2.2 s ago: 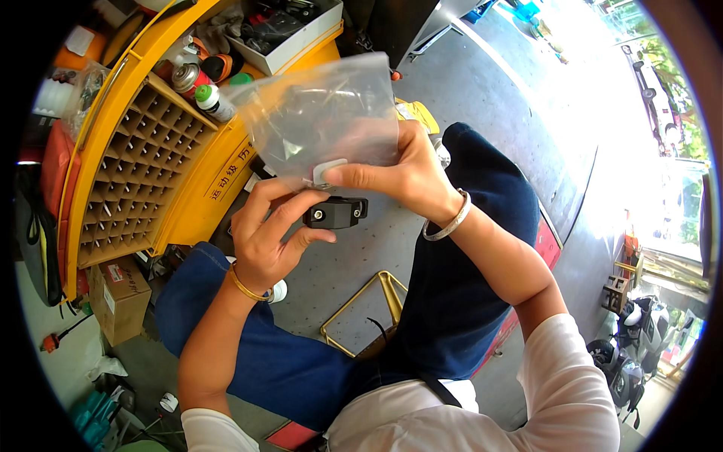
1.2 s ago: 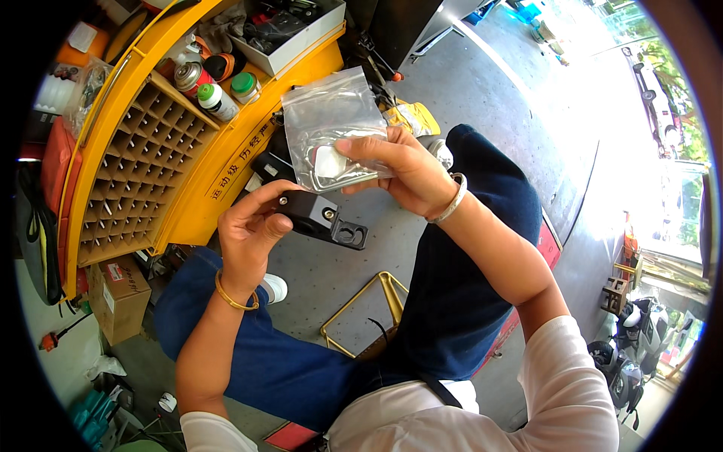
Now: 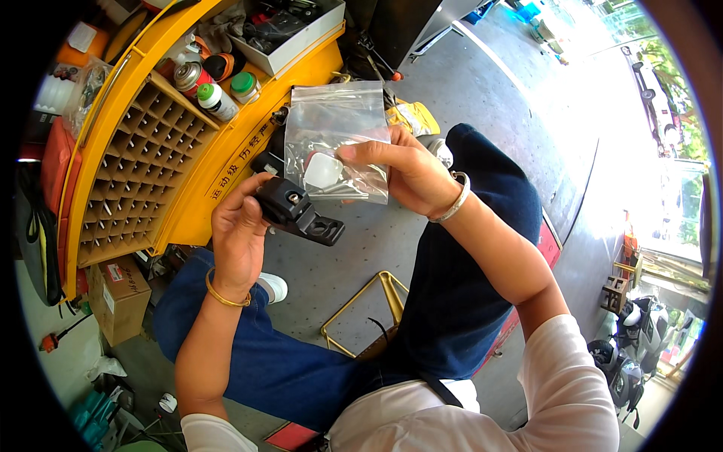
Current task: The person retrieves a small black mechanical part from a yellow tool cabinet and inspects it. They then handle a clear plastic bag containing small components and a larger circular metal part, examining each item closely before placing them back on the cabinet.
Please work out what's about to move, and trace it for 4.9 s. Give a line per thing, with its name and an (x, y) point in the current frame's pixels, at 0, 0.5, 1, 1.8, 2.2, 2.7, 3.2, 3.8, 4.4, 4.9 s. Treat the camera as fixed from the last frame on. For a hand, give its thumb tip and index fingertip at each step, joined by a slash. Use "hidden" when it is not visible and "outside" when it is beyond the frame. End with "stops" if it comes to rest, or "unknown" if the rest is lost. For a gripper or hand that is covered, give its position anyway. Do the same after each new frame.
black metal clamp bracket: (298, 211) (251, 242) (243, 247) (299, 210) (303, 201) (302, 194) (309, 196) (309, 192) (298, 184) (313, 184)
clear plastic bag of small parts: (337, 142) (336, 141) (341, 147) (349, 124) (350, 120) (347, 122) (347, 122) (342, 124) (340, 128) (350, 118)
left hand: (247, 200)/(271, 174) (204, 199)/(264, 200) (200, 200)/(261, 205) (253, 211)/(287, 181) (260, 203)/(310, 187) (264, 201)/(324, 190) (266, 206)/(320, 187) (262, 205)/(312, 173) (256, 200)/(310, 182) (304, 207)/(292, 164)
right hand: (354, 149)/(333, 152) (360, 145)/(339, 147) (369, 152)/(336, 151) (377, 122)/(348, 120) (379, 115)/(349, 117) (374, 120)/(347, 118) (374, 117)/(347, 120) (363, 125)/(337, 124) (351, 144)/(326, 138) (353, 135)/(338, 131)

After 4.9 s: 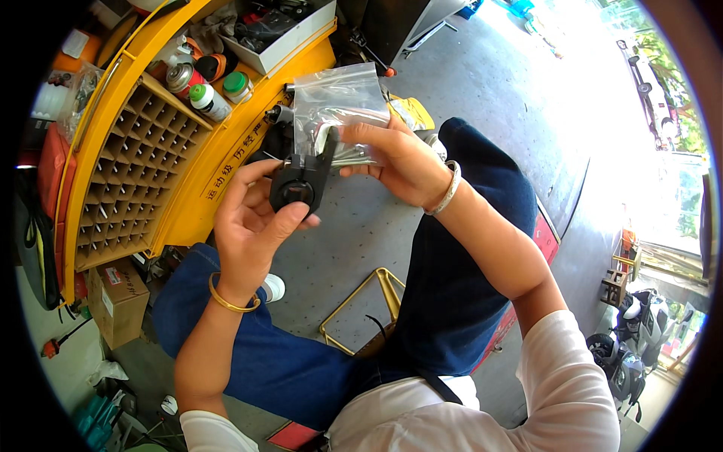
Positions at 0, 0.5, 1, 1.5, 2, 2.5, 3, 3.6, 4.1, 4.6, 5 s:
black metal clamp bracket: (303, 181) (301, 175) (297, 184) (281, 178) (235, 151) (216, 144) (217, 144) (228, 149) (236, 159) (286, 169) (287, 173)
clear plastic bag of small parts: (339, 114) (331, 121) (331, 119) (331, 119) (322, 126) (303, 130) (304, 128) (308, 121) (313, 114) stops
left hand: (294, 205)/(282, 162) (287, 196)/(264, 160) (286, 203)/(255, 166) (276, 200)/(247, 168) (231, 179)/(239, 152) (211, 176)/(223, 153) (210, 177)/(222, 154) (215, 181)/(225, 160) (232, 187)/(223, 157) (284, 194)/(254, 165) (285, 198)/(256, 167)
right hand: (342, 131)/(327, 127) (336, 138)/(321, 139) (336, 141)/(318, 137) (338, 143)/(317, 136) (339, 135)/(312, 135) (372, 87)/(299, 119) (372, 90)/(300, 118) (366, 93)/(308, 112) (350, 118)/(307, 120) (327, 147)/(302, 129) (326, 151)/(303, 130)

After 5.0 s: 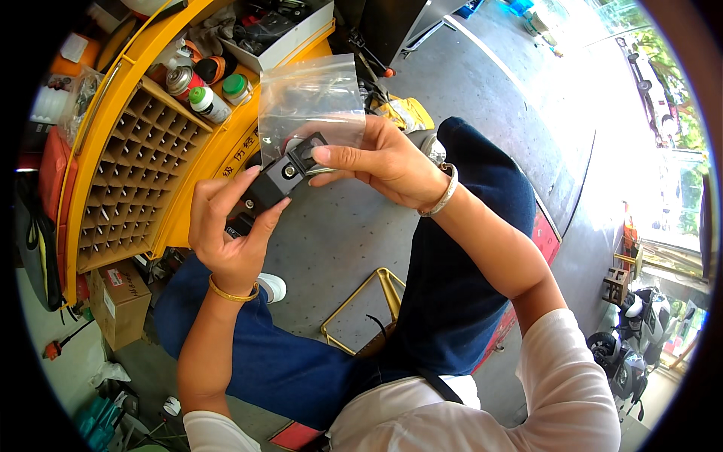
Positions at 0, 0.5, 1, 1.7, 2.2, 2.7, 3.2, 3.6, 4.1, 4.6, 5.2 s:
black metal clamp bracket: (285, 174) (281, 185) (277, 181) (296, 109) (286, 98) (280, 107) (271, 111) (267, 119) (265, 98) (292, 93) (327, 83)
clear plastic bag of small parts: (312, 111) (302, 135) (294, 142) (326, 71) (325, 48) outside (259, 22) (258, 21) (255, 8) (255, 8) hidden
left hand: (283, 199)/(254, 169) (287, 208)/(241, 183) (277, 203)/(264, 192) (295, 129)/(273, 98) (285, 109)/(277, 106) (277, 118)/(275, 118) (267, 123)/(266, 122) (263, 128)/(263, 127) (261, 112)/(262, 115) (284, 102)/(286, 105) (287, 20)/(287, 25)
right hand: (323, 152)/(301, 131) (315, 165)/(295, 149) (309, 169)/(289, 161) (329, 101)/(322, 102) (326, 60)/(322, 67) (283, 5)/(280, 3) (256, 9)/(259, 13) (264, 18)/(270, 14) (291, 39)/(293, 39) (305, 90)/(306, 99) (340, 81)/(335, 99)

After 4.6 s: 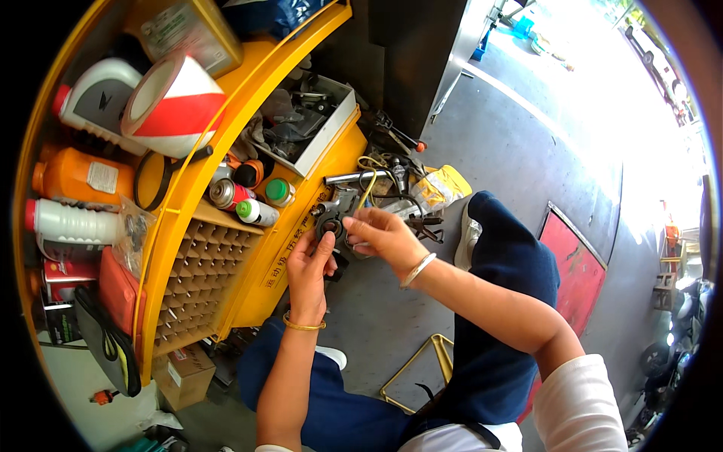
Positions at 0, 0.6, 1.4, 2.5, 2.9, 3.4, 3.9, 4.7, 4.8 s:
black metal clamp bracket: (336, 220) (366, 206) (397, 206) (387, 205) (381, 208) (380, 207) (377, 211) (373, 214) (372, 213)
round silver fuel cap with key: hidden hidden hidden (302, 98) (299, 99) (296, 100) (292, 100) (280, 100) (279, 100)
left hand: (330, 235)/(332, 231) (313, 125)/(314, 129) (296, 93)/(301, 104) (292, 104)/(291, 112) (291, 110)/(292, 115) (292, 115)/(291, 116) (288, 115)/(289, 117) (273, 116)/(284, 114) (273, 117)/(283, 114)
right hand: (347, 218)/(349, 220) (378, 204)/(375, 218) (413, 200)/(409, 218) (398, 199)/(396, 214) (395, 202)/(392, 217) (391, 203)/(390, 219) (385, 205)/(388, 221) stops

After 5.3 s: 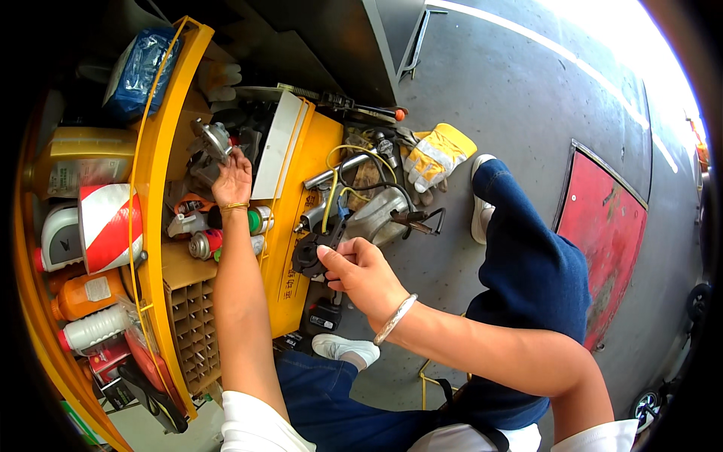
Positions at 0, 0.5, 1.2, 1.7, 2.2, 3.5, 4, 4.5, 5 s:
black metal clamp bracket: (315, 251) (318, 221) (250, 139) (254, 128) hidden hidden hidden hidden hidden
round silver fuel cap with key: (215, 141) (225, 140) (243, 271) (275, 306) (269, 328) (278, 369) (266, 358) (263, 344) (263, 344)
left hand: (220, 165)/(227, 142) (225, 167)/(230, 156) (240, 303)/(238, 285) (268, 340)/(267, 322) (271, 351)/(272, 328) (328, 410)/(228, 351) (269, 397)/(239, 321) (225, 349)/(269, 313) (223, 349)/(268, 313)
right hand: (320, 247)/(334, 258) (321, 218)/(339, 223) (249, 144)/(262, 132) (257, 139)/(262, 125) (248, 328)/(266, 287) (299, 360)/(292, 360) (284, 335)/(279, 347) (293, 313)/(280, 355) (293, 308)/(283, 355)

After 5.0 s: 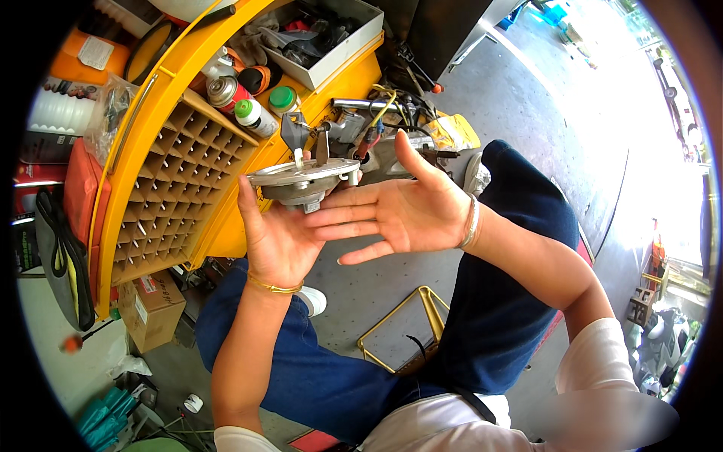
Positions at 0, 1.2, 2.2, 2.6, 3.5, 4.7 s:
round silver fuel cap with key: (305, 181) (341, 222) (324, 223) (325, 221) (332, 207) (345, 215)
left hand: (232, 177)/(316, 156) (320, 251)/(341, 165) (338, 301)/(313, 155) (338, 300)/(308, 149) (341, 253)/(324, 153) (309, 188)/(345, 189)
right hand: (407, 128)/(321, 208) (385, 207)/(376, 182) (395, 201)/(386, 211) (385, 216)/(376, 205) (380, 206)/(383, 188) (376, 198)/(384, 189)

